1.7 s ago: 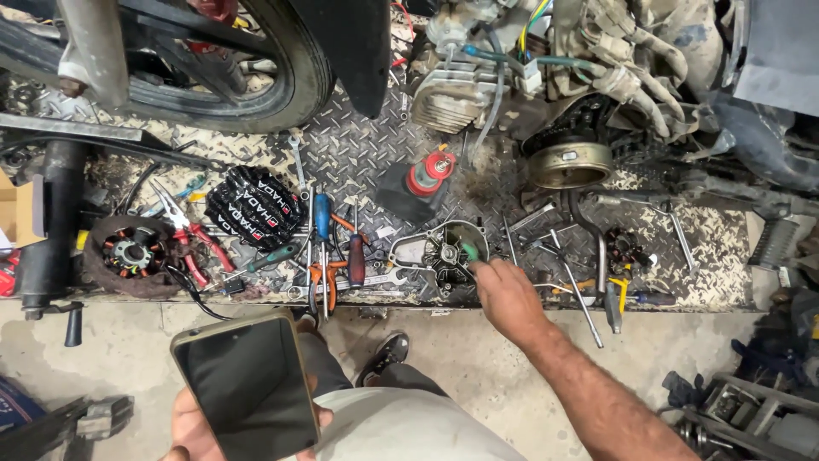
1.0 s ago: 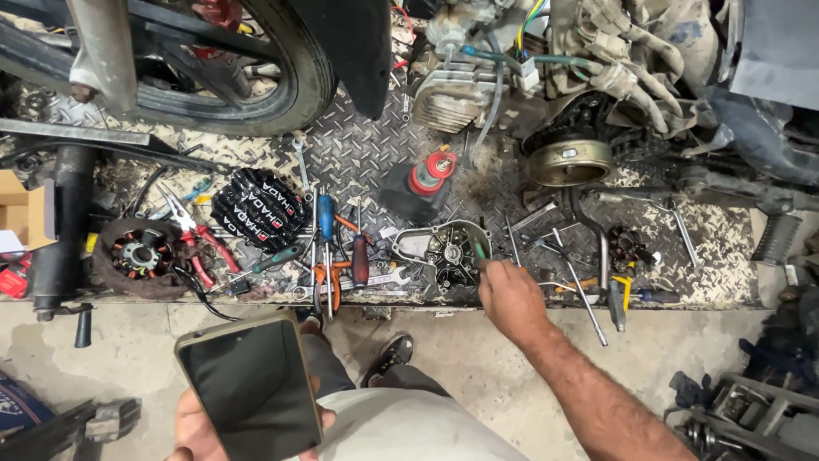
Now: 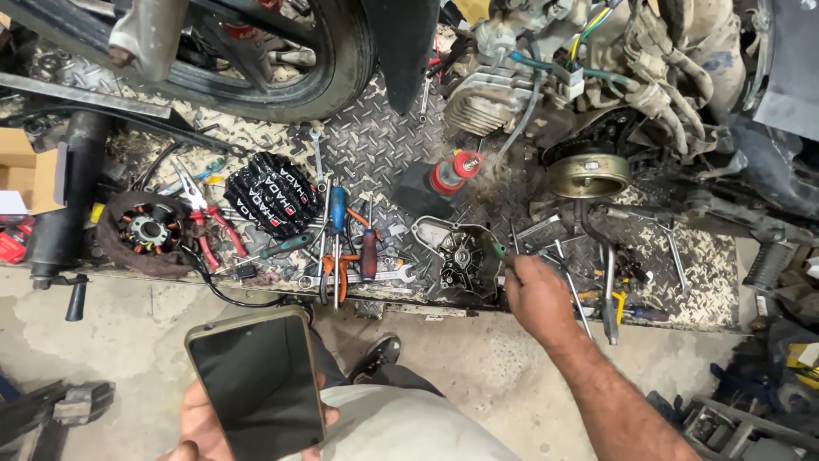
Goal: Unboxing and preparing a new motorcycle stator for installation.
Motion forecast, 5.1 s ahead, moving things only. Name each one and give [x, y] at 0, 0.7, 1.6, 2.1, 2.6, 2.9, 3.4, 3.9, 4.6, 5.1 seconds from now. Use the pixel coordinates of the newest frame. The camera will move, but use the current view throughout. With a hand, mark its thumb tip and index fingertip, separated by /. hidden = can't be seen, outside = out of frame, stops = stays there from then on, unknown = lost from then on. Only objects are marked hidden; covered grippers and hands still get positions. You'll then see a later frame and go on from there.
black smartphone in a tan case: hidden [242, 410] [282, 432] [300, 434] [303, 434] [274, 445] [267, 457] outside outside outside
green-handled brush: [500, 254] [479, 256] [497, 254] [519, 294] [537, 291] [484, 262] [492, 256] [482, 254] [488, 248] [479, 249]
right hand: [506, 276]/[508, 266] [486, 279]/[483, 275] [498, 282]/[495, 268] [524, 312]/[521, 299] [543, 310]/[543, 295] [496, 290]/[486, 271] [498, 287]/[488, 271] [486, 279]/[479, 265] [492, 275]/[486, 262] [486, 273]/[479, 259]

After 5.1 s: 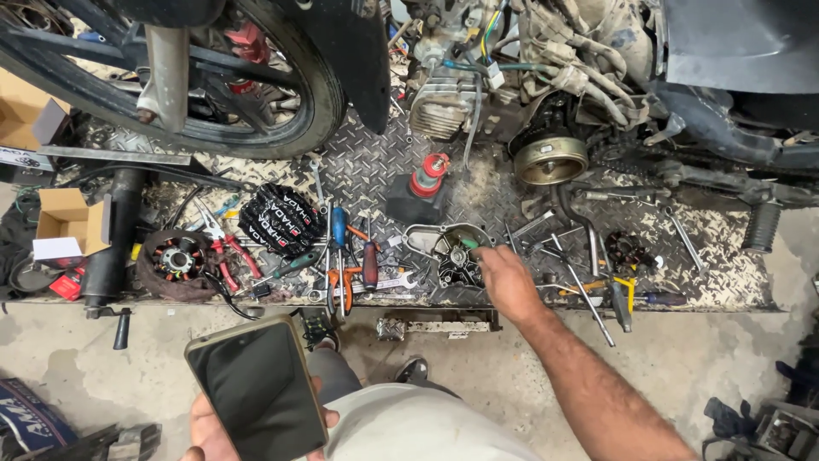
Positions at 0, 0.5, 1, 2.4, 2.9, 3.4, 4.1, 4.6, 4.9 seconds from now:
black smartphone in a tan case: [256, 393] [257, 386] [271, 376] [270, 372] [269, 370] [273, 364] [273, 360] [277, 358] [280, 357]
left hand: [236, 432]/[272, 355] [246, 425]/[275, 351] [271, 411]/[292, 341] [282, 405]/[292, 339] [295, 400]/[300, 336] [301, 393]/[302, 329] [308, 387]/[304, 325] stops

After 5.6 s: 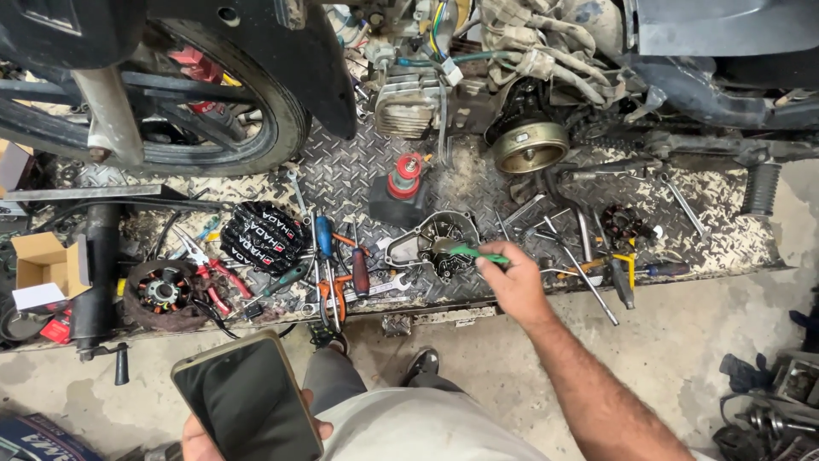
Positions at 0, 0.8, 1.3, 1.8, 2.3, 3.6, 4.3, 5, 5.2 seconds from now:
black smartphone in a tan case: [247, 403] [229, 408] [232, 406] [230, 408] [227, 407] [232, 410] [229, 420] [217, 412] [218, 407]
green-handled brush: [471, 252] [439, 255] [418, 248] [416, 246] [412, 252] [456, 258] [450, 259] [422, 252] [416, 259]
left hand: [292, 428]/[278, 366] [275, 435]/[259, 377] [284, 434]/[264, 379] [272, 435]/[251, 382] [276, 437]/[254, 386] [287, 438]/[261, 389] [290, 443]/[261, 396] [170, 455]/[237, 378] [172, 448]/[237, 376]
right hand: [478, 265]/[475, 252] [440, 261]/[437, 253] [421, 252]/[425, 244] [414, 252]/[418, 243] [410, 256]/[415, 248] [463, 257]/[460, 251] [452, 266]/[453, 260] [424, 254]/[422, 246] [419, 265]/[417, 255]

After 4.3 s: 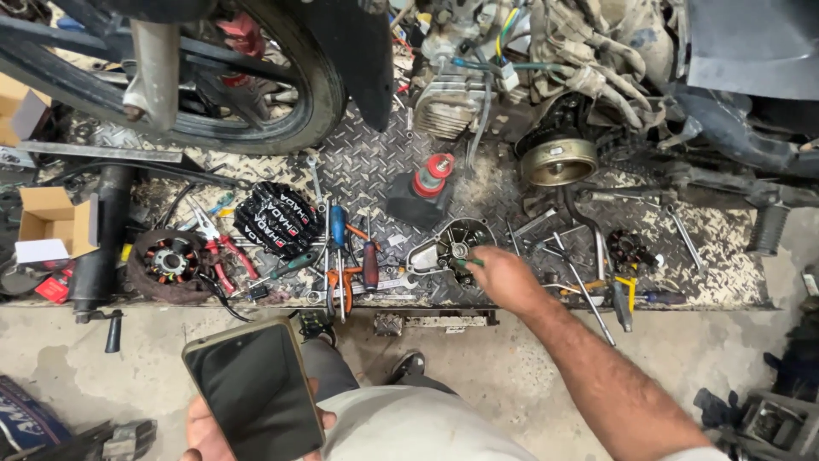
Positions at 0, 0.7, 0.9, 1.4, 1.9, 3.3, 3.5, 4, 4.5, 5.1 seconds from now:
black smartphone in a tan case: [252, 393] [243, 384] [243, 379] [248, 372] [256, 373] [261, 371] [257, 375] [253, 377] stops
green-handled brush: [466, 261] [442, 252] [435, 258] [444, 258] [436, 255] [437, 249] [450, 249] [458, 260] [466, 255] [508, 251]
left hand: [311, 423]/[284, 373] [198, 421]/[261, 353] [199, 414]/[260, 350] [216, 404]/[272, 344] [221, 402]/[276, 344] [244, 394]/[292, 343] [238, 396]/[287, 344] [238, 399]/[288, 349] [233, 402]/[282, 352] [232, 402]/[281, 354]
right hand: [467, 269]/[468, 262] [443, 253]/[441, 244] [437, 263]/[435, 253] [444, 266]/[442, 257] [441, 264]/[439, 255] [445, 262]/[442, 254] [454, 257]/[453, 250] [465, 273]/[463, 265] [471, 264]/[467, 255] [513, 261]/[518, 250]

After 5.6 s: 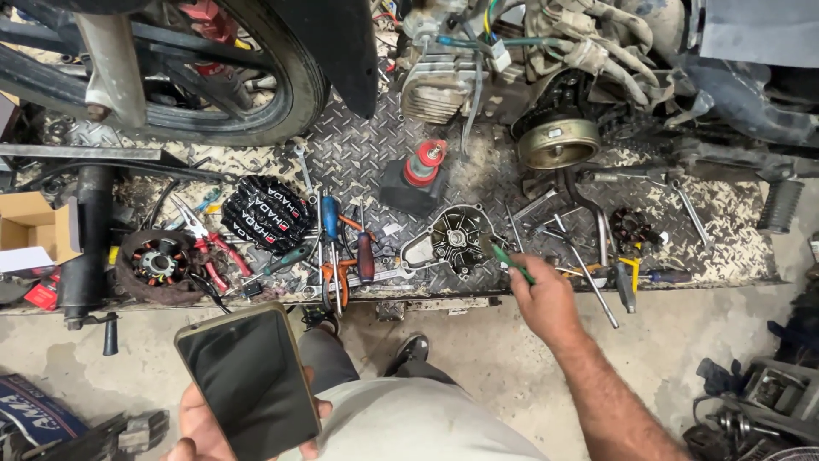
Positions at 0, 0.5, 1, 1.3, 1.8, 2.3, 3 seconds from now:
black smartphone in a tan case: [247, 383] [235, 403] [243, 391] [243, 393] [239, 400] [217, 423] [228, 425]
green-handled brush: [508, 260] [473, 230] [477, 235] [479, 247] [471, 255] stops
left hand: [223, 413]/[274, 361] [230, 426]/[279, 371] [234, 414]/[283, 364] [234, 419]/[283, 367] [238, 446]/[251, 382] outside/[198, 405] outside/[202, 405]
right hand: [509, 274]/[508, 261] [479, 251]/[477, 239] [481, 259]/[481, 245] [479, 271]/[479, 251] [465, 306]/[465, 264] [495, 290]/[457, 220] [519, 279]/[504, 218]

